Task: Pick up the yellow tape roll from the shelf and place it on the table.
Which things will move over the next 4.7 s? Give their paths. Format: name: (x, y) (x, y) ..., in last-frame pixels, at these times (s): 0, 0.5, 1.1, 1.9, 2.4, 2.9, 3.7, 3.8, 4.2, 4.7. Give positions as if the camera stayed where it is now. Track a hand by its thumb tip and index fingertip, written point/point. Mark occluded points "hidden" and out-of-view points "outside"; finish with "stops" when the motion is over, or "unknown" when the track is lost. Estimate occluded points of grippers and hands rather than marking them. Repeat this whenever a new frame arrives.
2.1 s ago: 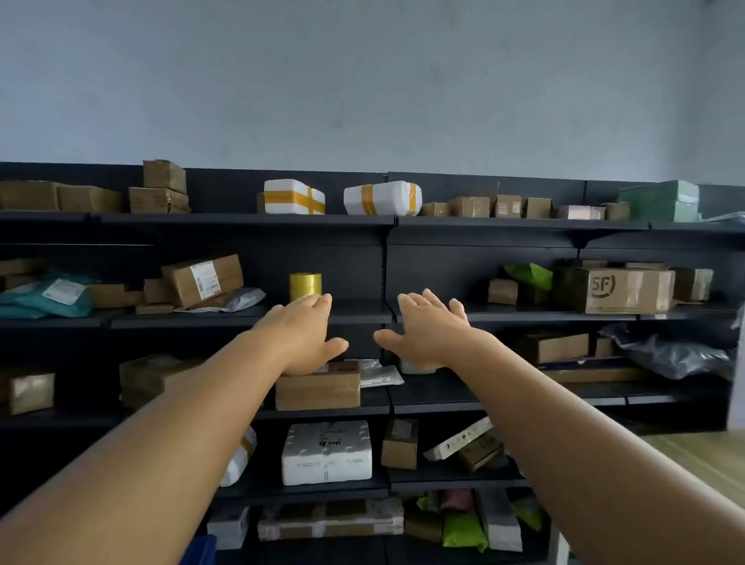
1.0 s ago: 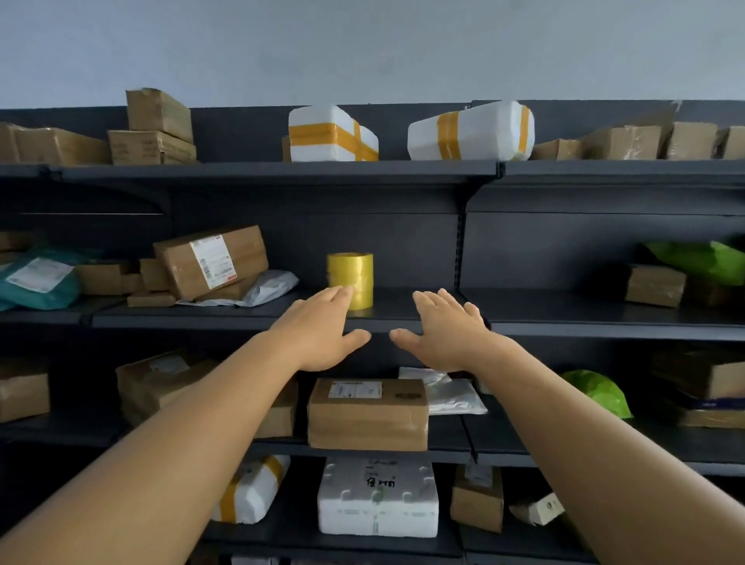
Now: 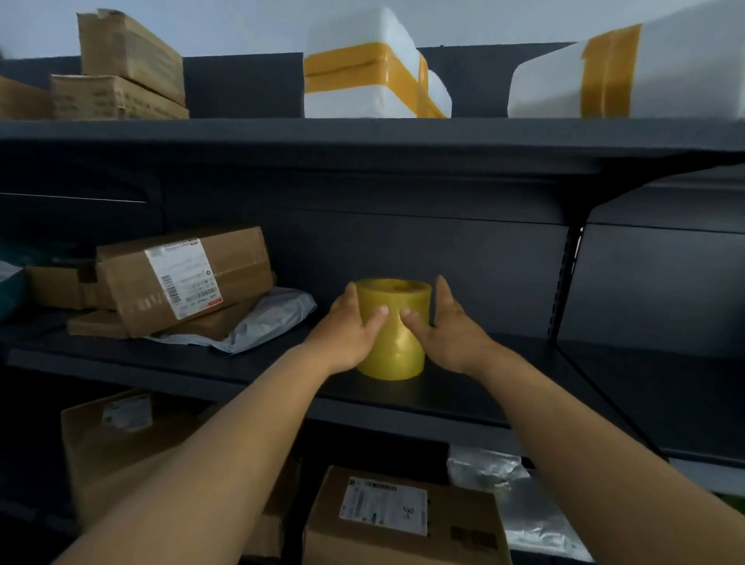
yellow tape roll: (393, 296) (393, 295) (414, 301) outside hidden hidden hidden hidden hidden hidden
stack of yellow tape rolls: (392, 346) (389, 350) (415, 369) outside hidden hidden hidden hidden hidden hidden
left hand: (389, 305)/(354, 278) (384, 284)/(358, 279) (410, 298)/(367, 277) outside/(587, 397) unknown
right hand: (397, 308)/(439, 273) (386, 290)/(434, 282) (413, 304)/(461, 279) outside unknown

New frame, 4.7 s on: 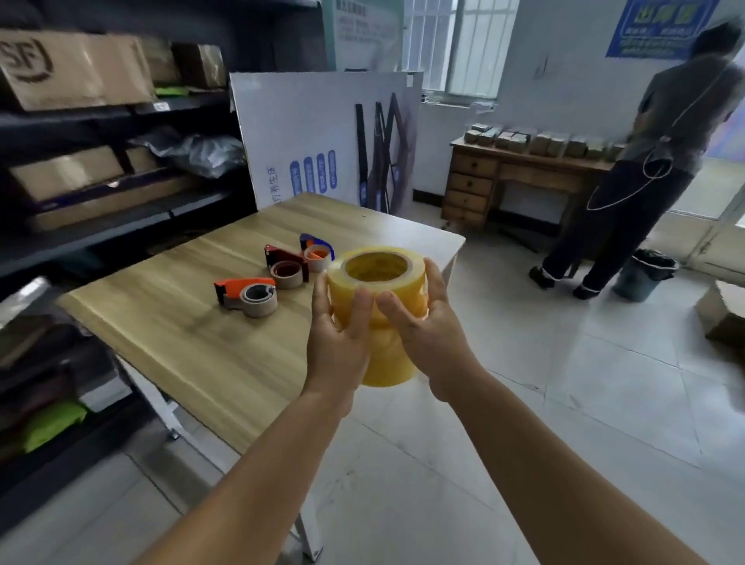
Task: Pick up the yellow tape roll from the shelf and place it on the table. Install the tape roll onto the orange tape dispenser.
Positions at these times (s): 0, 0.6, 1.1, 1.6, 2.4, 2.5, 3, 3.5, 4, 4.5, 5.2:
yellow tape roll: (377, 276) (309, 266) (247, 270) (201, 287) (190, 305) stops
stack of yellow tape rolls: (383, 351) (329, 320) (275, 314) (233, 325) (220, 339) stops
orange tape dispenser: (246, 295) (246, 295) (246, 295) (246, 295) (246, 295) (246, 295) (246, 295) (280, 313) (300, 318) (300, 313) (304, 310)
empty cardboard tape core: (258, 299) (258, 299) (258, 299) (258, 299) (258, 299) (258, 299) (258, 299) (286, 324) (307, 333) stops
left hand: (368, 279)/(326, 257) (300, 265)/(265, 267) (242, 267)/(209, 281) (199, 286)/(171, 303) (190, 315)/(153, 327) (190, 317)/(152, 327) (268, 319)/(241, 330) (278, 318)/(261, 322) (293, 321)/(287, 324) (290, 318)/(289, 322) (296, 321)/(289, 331)
right hand: (378, 286)/(422, 249) (313, 273)/(327, 244) (253, 260)/(262, 251) (210, 284)/(213, 270) (205, 307)/(201, 285) (204, 307)/(202, 285) (254, 305)/(243, 289) (302, 319)/(295, 328) (319, 314)/(312, 314) (309, 306)/(298, 303) (307, 308)/(296, 304)

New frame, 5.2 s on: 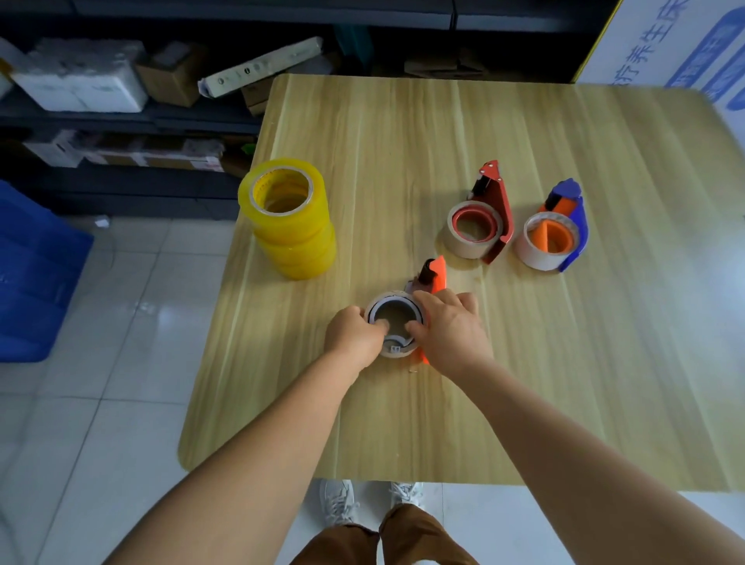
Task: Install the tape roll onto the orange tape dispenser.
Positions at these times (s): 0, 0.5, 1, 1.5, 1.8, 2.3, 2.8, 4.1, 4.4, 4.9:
yellow tape roll: (283, 196) (283, 196) (283, 196) (283, 196) (283, 196) (283, 196) (283, 196) (284, 191) (283, 181) (318, 181)
orange tape dispenser: (419, 305) (420, 307) (423, 304) (421, 301) (425, 284) (430, 275) (408, 293) stops
empty cardboard tape core: (395, 324) (399, 325) (400, 324) (399, 316) (394, 308) (392, 298) (338, 282) (280, 310) stops
left hand: (383, 316)/(373, 315) (409, 346)/(378, 312) (403, 336)/(373, 303) (404, 331)/(384, 304) (385, 315)/(372, 284) (382, 301)/(366, 279) (306, 270)/(314, 277) (270, 195)/(237, 193) (267, 186)/(238, 179) (283, 186)/(281, 123)
right hand: (410, 316)/(413, 291) (397, 339)/(412, 290) (401, 332)/(413, 288) (391, 344)/(407, 276) (378, 332)/(404, 274) (379, 328)/(401, 263) (331, 315)/(353, 246) (285, 206)/(323, 167) (286, 201)/(333, 157) (332, 170)/(351, 114)

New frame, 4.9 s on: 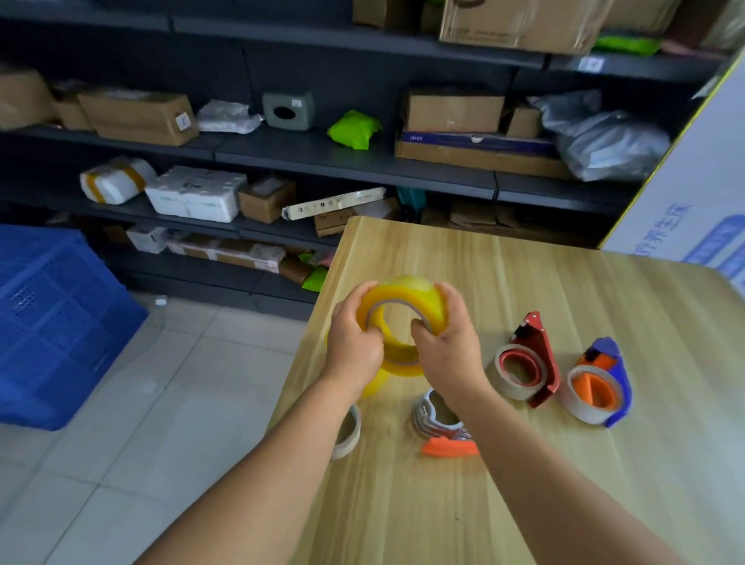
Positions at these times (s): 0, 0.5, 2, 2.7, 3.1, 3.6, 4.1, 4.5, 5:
yellow tape roll: (400, 325) (436, 342) (445, 383) (458, 406) (459, 414) (459, 397) (437, 397) (398, 380) (414, 388)
orange tape dispenser: (448, 429) (448, 429) (448, 429) (448, 429) (448, 429) (448, 429) (448, 429) (465, 422) (460, 432)
left hand: (372, 325)/(379, 279) (421, 306)/(424, 284) (418, 301)/(432, 314) (435, 363)/(458, 301) (445, 372)/(456, 317) (425, 341)/(434, 344) (399, 340)/(408, 349) (367, 339)/(376, 345) (376, 352)/(385, 353)
right hand: (415, 319)/(433, 280) (458, 340)/(452, 291) (452, 343)/(432, 354) (489, 327)/(464, 345) (489, 327)/(457, 361) (478, 350)/(459, 355) (478, 343)/(451, 346) (424, 428)/(420, 406) (472, 468)/(447, 450)

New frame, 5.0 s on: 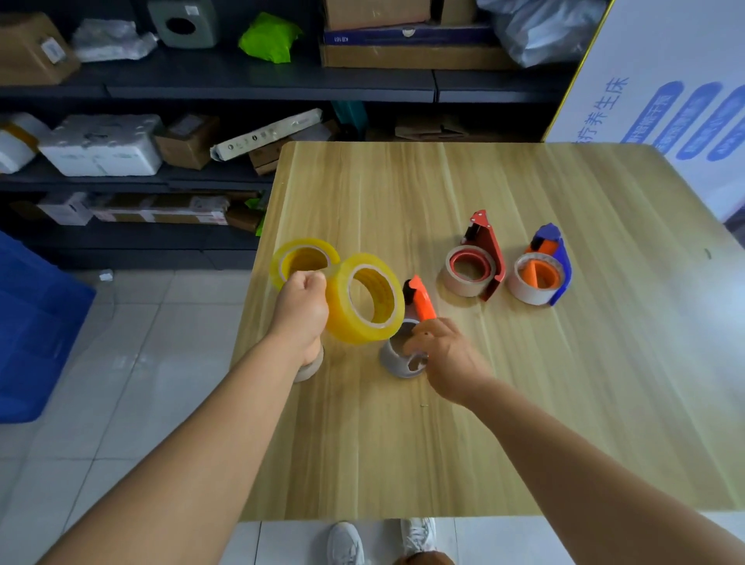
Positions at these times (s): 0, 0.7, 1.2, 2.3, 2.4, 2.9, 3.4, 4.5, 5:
yellow tape roll: (364, 298) (413, 329) (388, 310) (414, 338) (412, 338) (408, 329) (410, 334) (416, 337) (407, 329)
orange tape dispenser: (413, 330) (420, 339) (420, 339) (431, 327) (432, 328) (432, 312) (426, 308) (437, 316) (431, 307)
left hand: (318, 269)/(329, 269) (365, 308)/(382, 298) (365, 306)/(368, 301) (390, 315)/(381, 308) (389, 316)/(379, 308) (387, 305)/(376, 297) (387, 313)/(377, 304) (394, 309)/(389, 301) (398, 295)/(388, 296)
right hand: (430, 361)/(405, 350) (411, 361)/(441, 297) (462, 319)/(466, 299) (457, 343)/(445, 336) (457, 344)/(446, 337) (451, 327)/(444, 298) (434, 320)/(426, 291) (448, 303)/(441, 295) (435, 303)/(426, 299)

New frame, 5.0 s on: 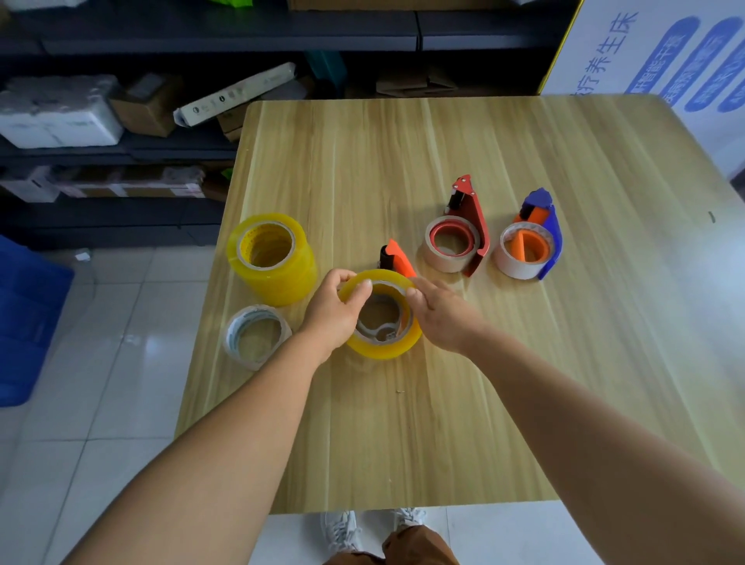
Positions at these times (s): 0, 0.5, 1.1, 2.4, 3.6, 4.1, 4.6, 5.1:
yellow tape roll: (381, 313) (389, 322) (379, 331) (407, 338) (411, 344) (410, 333) stops
orange tape dispenser: (390, 298) (395, 299) (386, 301) (393, 307) (372, 327) (377, 314) (384, 313) (391, 310)
left hand: (369, 276)/(360, 277) (375, 285)/(368, 289) (368, 294)/(350, 295) (382, 307)/(378, 310) (373, 267)/(366, 275) (359, 258)/(353, 268) (348, 247)/(348, 257) (365, 249)/(363, 261)
right hand: (409, 285)/(402, 279) (403, 289)/(405, 280) (379, 307)/(387, 267) (410, 354)/(402, 330) (381, 365)/(400, 307) (382, 346)/(406, 303) (393, 353)/(414, 311) (390, 349)/(420, 310)

